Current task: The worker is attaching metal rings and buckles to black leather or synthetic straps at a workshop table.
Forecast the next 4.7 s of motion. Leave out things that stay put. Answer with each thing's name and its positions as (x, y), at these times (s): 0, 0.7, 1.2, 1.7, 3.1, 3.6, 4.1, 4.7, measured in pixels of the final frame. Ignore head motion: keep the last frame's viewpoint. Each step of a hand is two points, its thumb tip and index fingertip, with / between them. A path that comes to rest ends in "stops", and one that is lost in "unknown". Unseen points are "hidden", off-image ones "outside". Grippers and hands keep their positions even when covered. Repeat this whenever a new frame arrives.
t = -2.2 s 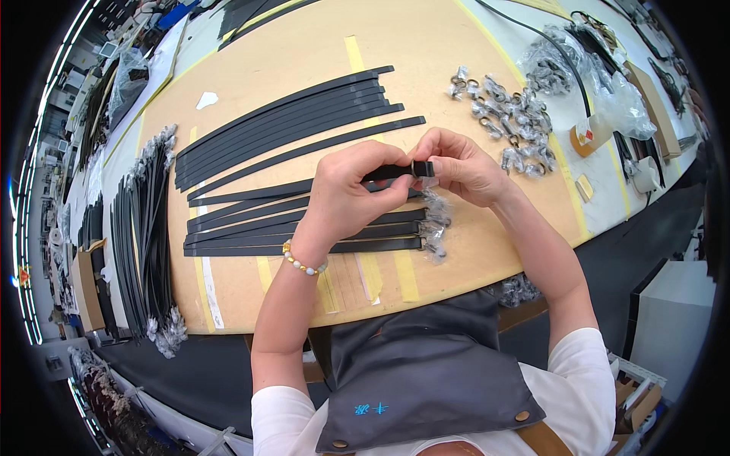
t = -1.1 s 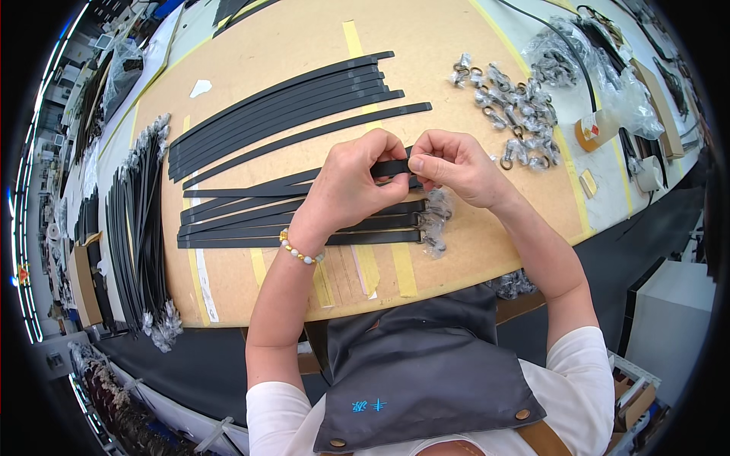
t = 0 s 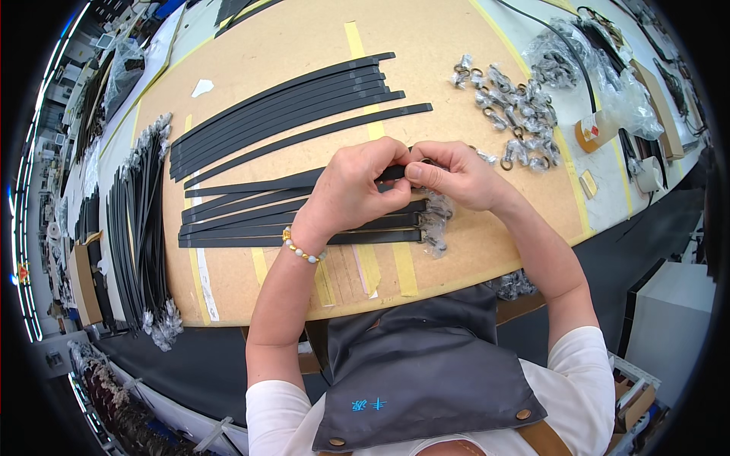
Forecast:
black leather strap: (297, 182) (315, 137) (294, 174) (279, 201) stops
black leather strap: (300, 138) (300, 138) (300, 138) (300, 138) (290, 190) (292, 188) stops
plastic-wrapped metal ring clasp: hidden hidden hidden (467, 151) (414, 146) (422, 165) (415, 172) (414, 174)
left hand: (406, 178)/(401, 164) (230, 154)/(223, 168) (279, 172)/(273, 170) (283, 192)/(278, 191) (395, 158)/(393, 142) (405, 173)/(406, 157) (406, 177)/(401, 158) (405, 180)/(398, 164)
right hand: (408, 167)/(413, 181) (428, 118)/(441, 134) (418, 141)/(413, 132) (477, 158)/(479, 145) (435, 137)/(419, 130) (427, 159)/(413, 150) (413, 165)/(418, 170) (414, 166)/(420, 171)

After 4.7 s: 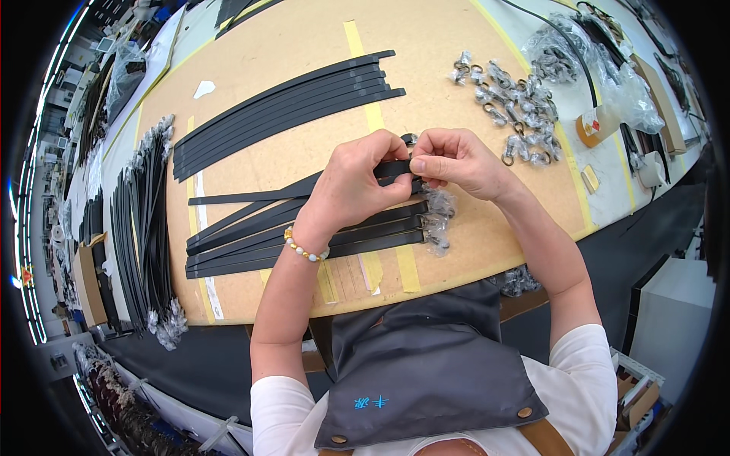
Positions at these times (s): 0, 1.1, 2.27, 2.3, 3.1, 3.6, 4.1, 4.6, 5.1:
black leather strap: (284, 123) (284, 123) (284, 138) (284, 136) (289, 156) (293, 178) (300, 174) (300, 188) (298, 190)
plastic-wrapped metal ring clasp: (415, 171) hidden (418, 130) stops
plastic-wrapped metal ring clasp: hidden hidden (444, 110) (444, 107) (427, 112) (412, 142) (424, 162) (416, 165) (413, 167)
left hand: (406, 176)/(398, 161) (399, 178)/(403, 155) (373, 110)/(364, 102) (376, 114)/(366, 107) (382, 123)/(382, 111) (398, 153)/(394, 140) (407, 170)/(413, 154) (408, 174)/(400, 155) (405, 176)/(399, 158)
right hand: (414, 162)/(420, 168) (406, 164)/(414, 176) (452, 117)/(453, 106) (452, 116)/(452, 106) (440, 114)/(436, 105) (428, 137)/(415, 129) (419, 162)/(414, 159) (414, 160)/(418, 166) (411, 161)/(421, 167)

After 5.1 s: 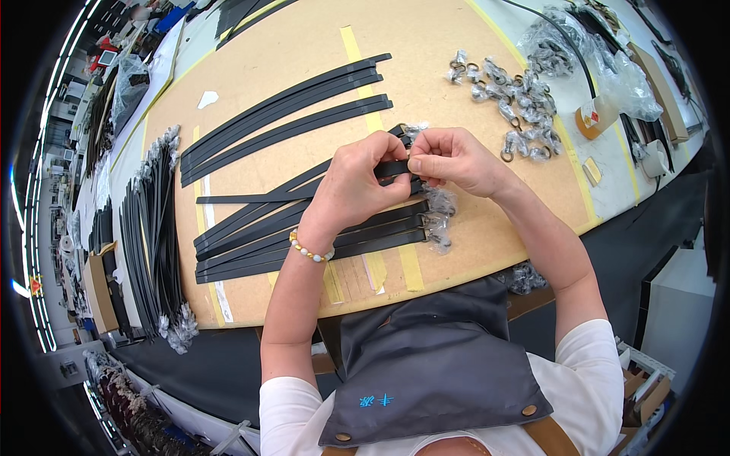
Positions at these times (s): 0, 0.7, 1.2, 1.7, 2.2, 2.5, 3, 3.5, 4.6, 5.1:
black leather strap: (300, 194) (301, 193) (301, 187) (302, 187) (305, 185) (305, 186) (300, 187) (300, 185) (279, 192) hidden
plastic-wrapped metal ring clasp: (412, 168) (415, 172) (417, 174) hidden hidden hidden (413, 177) hidden (419, 129) hidden
left hand: (404, 177)/(397, 159) (406, 178)/(404, 160) (401, 182)/(400, 165) (393, 182)/(399, 160) (385, 171)/(401, 156) (368, 170)/(388, 154) (367, 171)/(384, 159) (401, 160)/(392, 165) (348, 131)/(345, 121) (370, 118)/(363, 104)
right hand: (409, 161)/(420, 167) (410, 165)/(415, 170) (417, 169)/(418, 186) (409, 172)/(415, 185) (400, 178)/(420, 191) (413, 171)/(422, 189) (414, 171)/(413, 183) (408, 156)/(407, 162) (453, 98)/(454, 92) (449, 115)/(460, 109)

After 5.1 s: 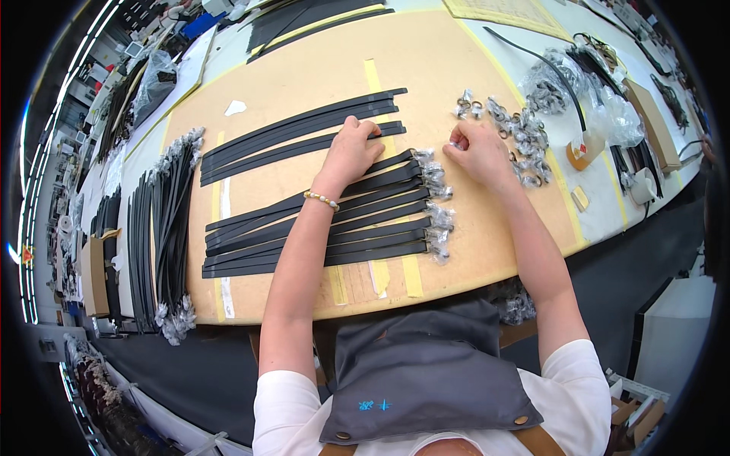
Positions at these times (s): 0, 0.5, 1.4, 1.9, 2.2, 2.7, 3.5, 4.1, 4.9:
black leather strap: (299, 152) (288, 163) (299, 171) (306, 195) (313, 194) (316, 197) (318, 200) (316, 206) (315, 207)
plastic-wrapped metal ring clasp: (453, 145) (447, 133) (427, 136) (421, 167) (414, 174) (423, 192) (418, 194) stops
left hand: (381, 146)/(376, 133) (379, 145)/(377, 137) (393, 150)/(390, 142) (408, 174)/(406, 162) (402, 180)/(398, 169) (407, 194)/(405, 187) (414, 200)/(409, 184) (405, 201)/(401, 188) (408, 201)/(403, 189)
right hand: (450, 147)/(460, 142) (455, 143)/(451, 136) (435, 138)/(435, 132) (428, 165)/(423, 157) (428, 168)/(415, 161) (427, 183)/(412, 184) (417, 189)/(419, 193) stops

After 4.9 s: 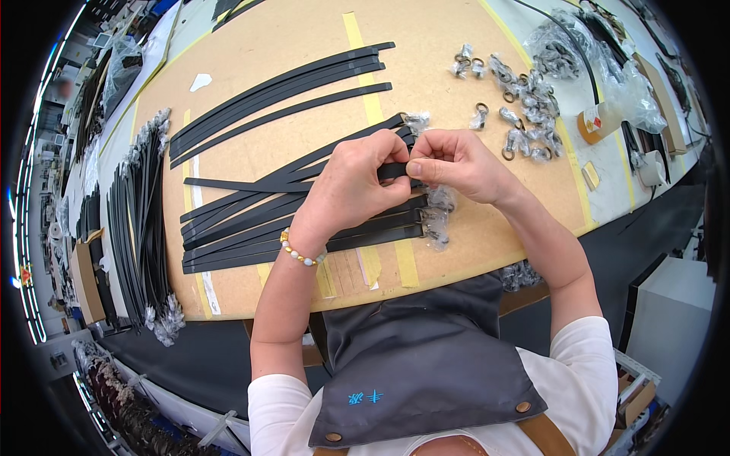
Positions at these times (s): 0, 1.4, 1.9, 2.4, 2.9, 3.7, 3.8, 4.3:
black leather strap: (276, 115) (276, 115) (270, 117) (280, 133) (285, 148) (293, 175) stops
plastic-wrapped metal ring clasp: (411, 171) (423, 136) hidden hidden hidden hidden hidden hidden
plastic-wrapped metal ring clasp: (479, 116) (479, 116) (447, 102) (448, 94) (440, 103) (439, 138) (439, 134) (433, 117)
left hand: (403, 178)/(397, 163) (379, 146)/(378, 142) (355, 98)/(350, 90) (370, 115)/(357, 110) (373, 113)/(369, 109) (405, 150)/(401, 130) (405, 149)/(400, 130) (401, 145)/(392, 126)
right hand: (410, 167)/(419, 173) (470, 108)/(485, 108) (452, 106)/(448, 102) (449, 93)/(441, 93) (441, 98)/(431, 98) (439, 128)/(424, 126) (439, 125)/(426, 126) (443, 120)/(435, 110)

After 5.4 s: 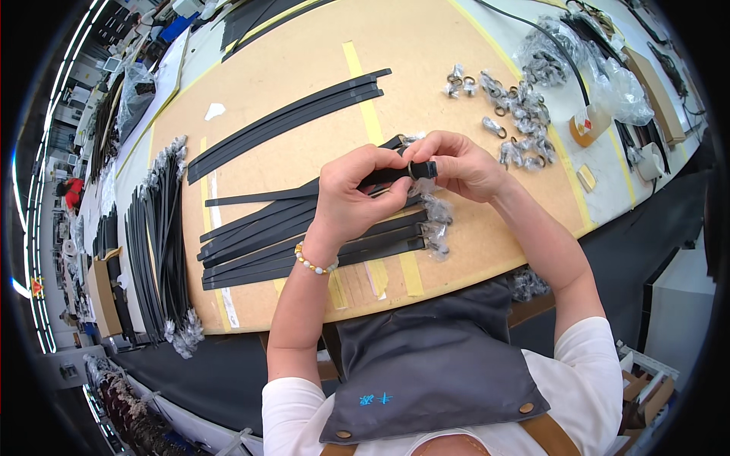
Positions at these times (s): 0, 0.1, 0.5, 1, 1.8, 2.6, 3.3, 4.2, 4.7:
black leather strap: (307, 192) (308, 190) (306, 194) (304, 208) (303, 210) (304, 205) (306, 210) (297, 210) (295, 215)
plastic-wrapped metal ring clasp: (494, 127) (494, 127) (494, 127) (494, 127) (494, 127) (494, 127) (494, 127) (435, 138) hidden
left hand: (399, 180)/(398, 165) (402, 181)/(401, 167) (409, 186)/(412, 170) (405, 185)/(397, 170) (403, 185)/(398, 172) (405, 189)/(400, 175) (390, 180)/(393, 166) (383, 177)/(377, 163) (396, 190)/(390, 176)
right hand: (428, 163)/(411, 154) (430, 164)/(416, 158) (414, 178)/(410, 178) (411, 170)/(413, 177) (409, 174)/(415, 180) (408, 179)/(411, 191) (421, 152)/(426, 146) (438, 132)/(432, 123) (419, 176)/(414, 174)

